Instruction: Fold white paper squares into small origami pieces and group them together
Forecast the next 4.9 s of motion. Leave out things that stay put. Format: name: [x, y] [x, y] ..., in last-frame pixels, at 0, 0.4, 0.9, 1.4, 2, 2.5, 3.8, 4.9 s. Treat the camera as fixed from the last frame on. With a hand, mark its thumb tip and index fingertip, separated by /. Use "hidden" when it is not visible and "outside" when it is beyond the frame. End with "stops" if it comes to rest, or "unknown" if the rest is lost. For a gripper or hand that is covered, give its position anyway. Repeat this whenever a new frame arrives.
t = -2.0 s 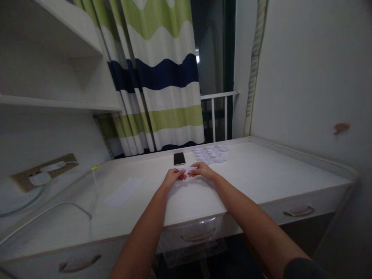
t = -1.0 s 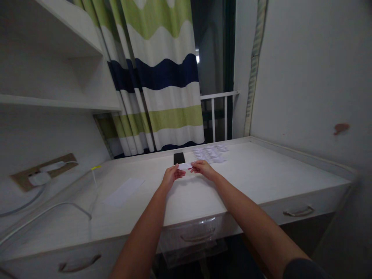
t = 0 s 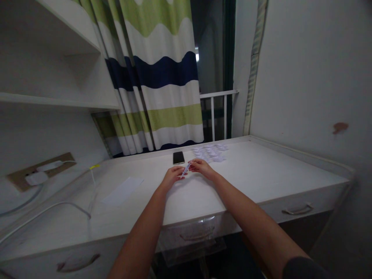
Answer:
right hand: [189, 162]/[189, 164] [187, 169]/[186, 165] [186, 171]/[186, 166] [186, 171]/[186, 166] [186, 171]/[185, 168] [186, 169]/[184, 168] [187, 175]/[184, 169] [188, 172]/[183, 166]

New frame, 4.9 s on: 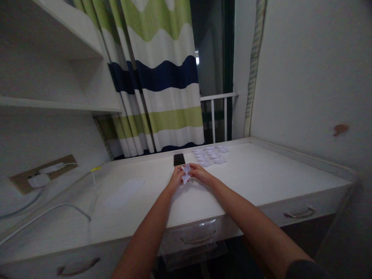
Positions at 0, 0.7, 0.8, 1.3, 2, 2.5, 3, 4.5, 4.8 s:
small white origami boat: [186, 174] [186, 173] [186, 173] [186, 173] [187, 174] [186, 173] [186, 173] [186, 168] [192, 158]
left hand: [187, 171]/[183, 170] [187, 172]/[184, 170] [187, 172]/[184, 170] [185, 173]/[184, 170] [187, 173]/[184, 170] [186, 173]/[184, 170] [185, 173]/[184, 171] [184, 167]/[183, 168] [187, 157]/[186, 158]
right hand: [189, 175]/[184, 169] [188, 172]/[186, 168] [188, 172]/[186, 168] [188, 173]/[186, 169] [187, 172]/[187, 169] [187, 171]/[186, 169] [187, 171]/[186, 169] [191, 162]/[192, 163] [197, 153]/[199, 156]

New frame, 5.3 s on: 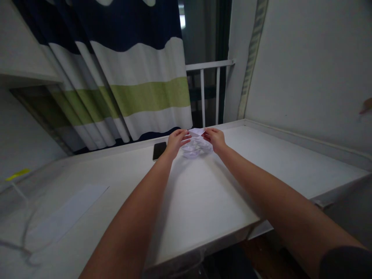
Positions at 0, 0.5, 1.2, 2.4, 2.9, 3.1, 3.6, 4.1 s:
small white origami boat: [196, 133] [218, 128] [220, 134] [219, 136] [219, 136] [219, 136] hidden hidden
left hand: [189, 130]/[187, 133] [210, 127]/[210, 129] [213, 136]/[213, 136] [213, 137]/[214, 136] [212, 135]/[213, 135] [210, 132]/[211, 133] [195, 125]/[198, 126] [154, 146]/[158, 148]
right hand: [204, 129]/[205, 131] [224, 125]/[225, 126] [225, 132]/[226, 133] [224, 134]/[224, 135] [227, 131]/[226, 134] [228, 129]/[227, 130] [213, 122]/[211, 124] [175, 135]/[175, 137]

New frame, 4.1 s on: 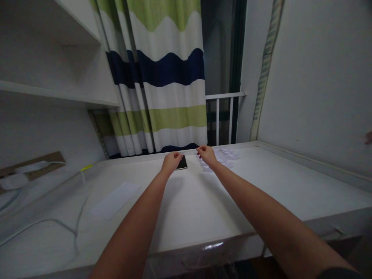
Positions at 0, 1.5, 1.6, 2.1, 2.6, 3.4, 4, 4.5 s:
white paper square: [115, 201] [115, 201] [115, 201] [122, 194] [123, 196] [179, 163] [181, 171] [179, 170]
left hand: [180, 155]/[183, 158] [165, 177]/[167, 176] [154, 178]/[157, 176] [130, 196]/[128, 194] [121, 193]/[122, 196] [167, 161]/[168, 163] [169, 169]/[171, 170] [173, 170]/[170, 169]
right hand: [197, 149]/[196, 151] [187, 174]/[186, 176] [187, 174]/[186, 176] [188, 174]/[186, 175] [189, 175]/[186, 175] [191, 163]/[188, 168] [190, 169]/[191, 169] [188, 172]/[190, 168]

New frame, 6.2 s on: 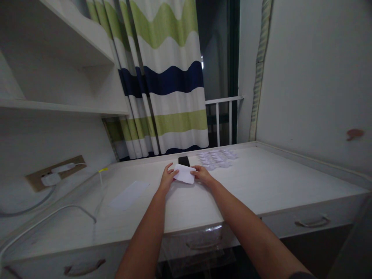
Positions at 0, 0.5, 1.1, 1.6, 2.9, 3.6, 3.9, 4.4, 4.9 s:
left hand: [179, 171]/[174, 163] [183, 172]/[183, 172] [184, 174]/[184, 172] [185, 175]/[184, 172] [184, 177]/[182, 174] [183, 174]/[182, 173] [181, 173]/[180, 172] stops

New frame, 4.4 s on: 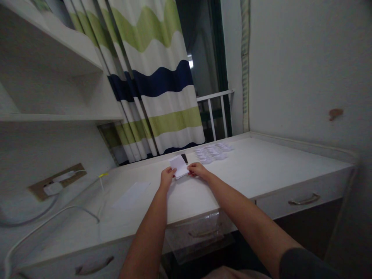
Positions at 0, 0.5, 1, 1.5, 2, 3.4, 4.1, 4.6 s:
white paper square: [179, 167] [178, 166] [180, 167] [184, 170] [185, 172] [186, 172] [182, 169] [182, 171]
left hand: [177, 169]/[177, 168] [177, 168]/[176, 167] [177, 170]/[178, 168] [180, 172]/[181, 171] [182, 174]/[183, 172] [185, 175]/[185, 174] [179, 169]/[179, 169] [177, 171]/[179, 168]
right hand: [186, 170]/[187, 169] [187, 170]/[188, 169] [187, 167]/[187, 167] [188, 166]/[189, 166] [188, 164]/[188, 163] [190, 161]/[191, 162] [187, 168]/[187, 165] [188, 168]/[185, 167]

